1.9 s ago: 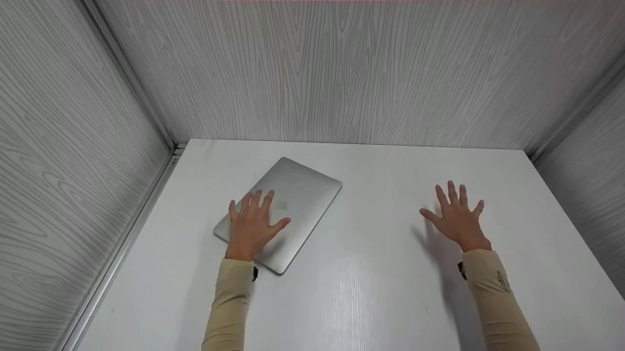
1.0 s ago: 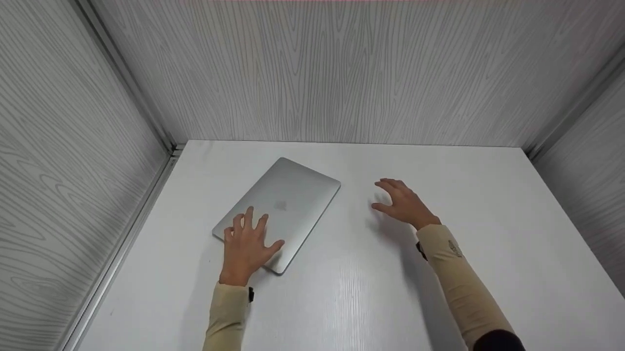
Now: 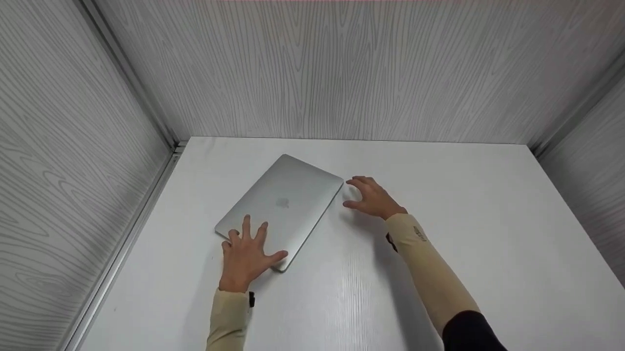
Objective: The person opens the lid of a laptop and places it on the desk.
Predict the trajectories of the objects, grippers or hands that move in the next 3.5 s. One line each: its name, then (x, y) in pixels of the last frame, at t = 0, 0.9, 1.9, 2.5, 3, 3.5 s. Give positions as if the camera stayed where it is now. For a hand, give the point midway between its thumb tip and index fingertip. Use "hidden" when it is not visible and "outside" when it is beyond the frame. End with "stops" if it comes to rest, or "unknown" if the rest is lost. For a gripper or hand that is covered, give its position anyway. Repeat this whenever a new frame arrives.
right hand: (341, 190) (323, 195) (318, 192) (316, 193) (318, 192) (322, 194)

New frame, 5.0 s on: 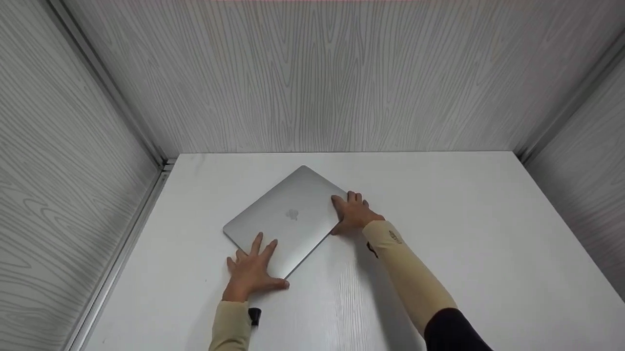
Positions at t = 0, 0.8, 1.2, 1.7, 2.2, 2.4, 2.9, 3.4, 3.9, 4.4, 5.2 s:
silver laptop: (291, 218) (294, 216) (300, 215) (306, 215) (306, 216) (306, 215) (306, 215) (314, 213) (322, 213) (325, 212) (337, 213)
left hand: (278, 258) (281, 254) (282, 252) (283, 249) (267, 253) (266, 253) (268, 256) (274, 251) (279, 247) (282, 245) (295, 242)
right hand: (328, 210) (330, 211) (335, 212) (343, 215) (344, 214) (342, 214) (344, 214) (351, 214) (358, 216) (362, 217) (372, 220)

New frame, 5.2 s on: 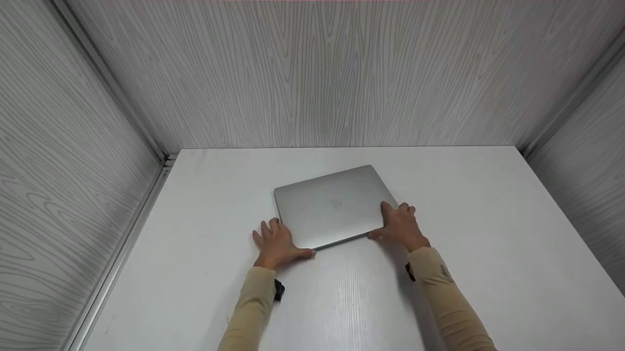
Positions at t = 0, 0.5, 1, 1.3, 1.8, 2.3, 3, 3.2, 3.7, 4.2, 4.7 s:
silver laptop: (337, 208) (343, 205) (349, 207) (351, 210) (354, 213) (356, 218) stops
left hand: (295, 236) (299, 229) (303, 229) (304, 231) (305, 233) (307, 237) (307, 238) (306, 238) (306, 238) (306, 239) (296, 241)
right hand: (372, 215) (376, 218) (381, 223) (384, 227) (386, 232) (390, 238) (392, 239) (392, 239) (392, 239) (393, 239) (365, 239)

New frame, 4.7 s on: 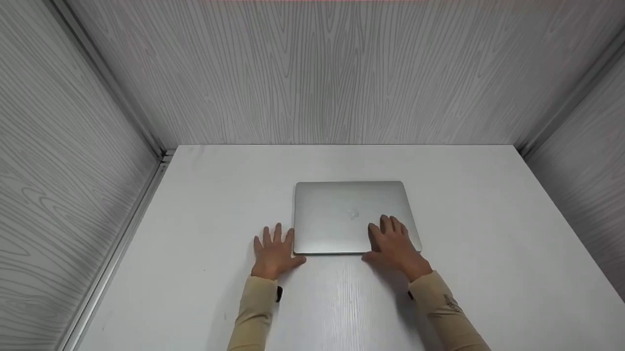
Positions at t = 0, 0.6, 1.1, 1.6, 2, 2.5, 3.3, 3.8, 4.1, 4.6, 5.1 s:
left hand: (294, 239) (293, 246) (293, 247) (289, 248) (292, 250) (292, 260) (323, 287) unknown
right hand: (363, 237) (353, 235) (352, 236) (351, 236) (350, 236) (349, 236) (346, 235) (354, 236) (356, 237) (375, 236) (393, 237)

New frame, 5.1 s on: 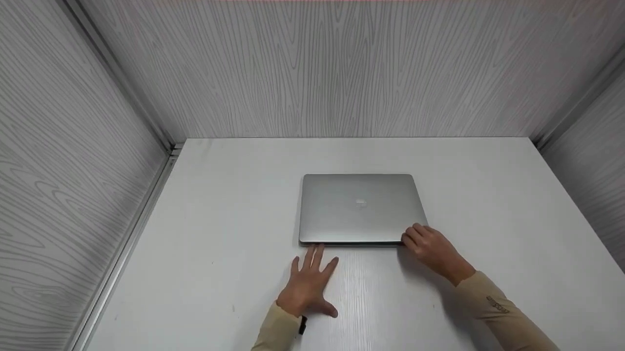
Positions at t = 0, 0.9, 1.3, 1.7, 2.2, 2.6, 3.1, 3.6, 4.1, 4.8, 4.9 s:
right hand: (403, 231) (421, 231) (423, 231) (423, 225) (424, 212) (423, 200) (422, 204) (423, 204) (424, 196) (427, 172) (426, 170)

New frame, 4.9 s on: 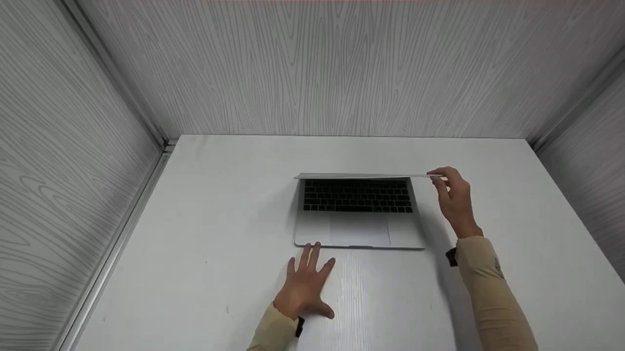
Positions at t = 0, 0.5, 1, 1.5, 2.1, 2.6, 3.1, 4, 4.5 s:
silver laptop: (358, 206) (359, 205) (358, 205) (358, 202) (358, 199) (359, 196) (358, 194) (359, 189) (358, 187)
right hand: (426, 170) (421, 167) (423, 165) (424, 156) (422, 148) (419, 140) (429, 131) (416, 127) (407, 134)

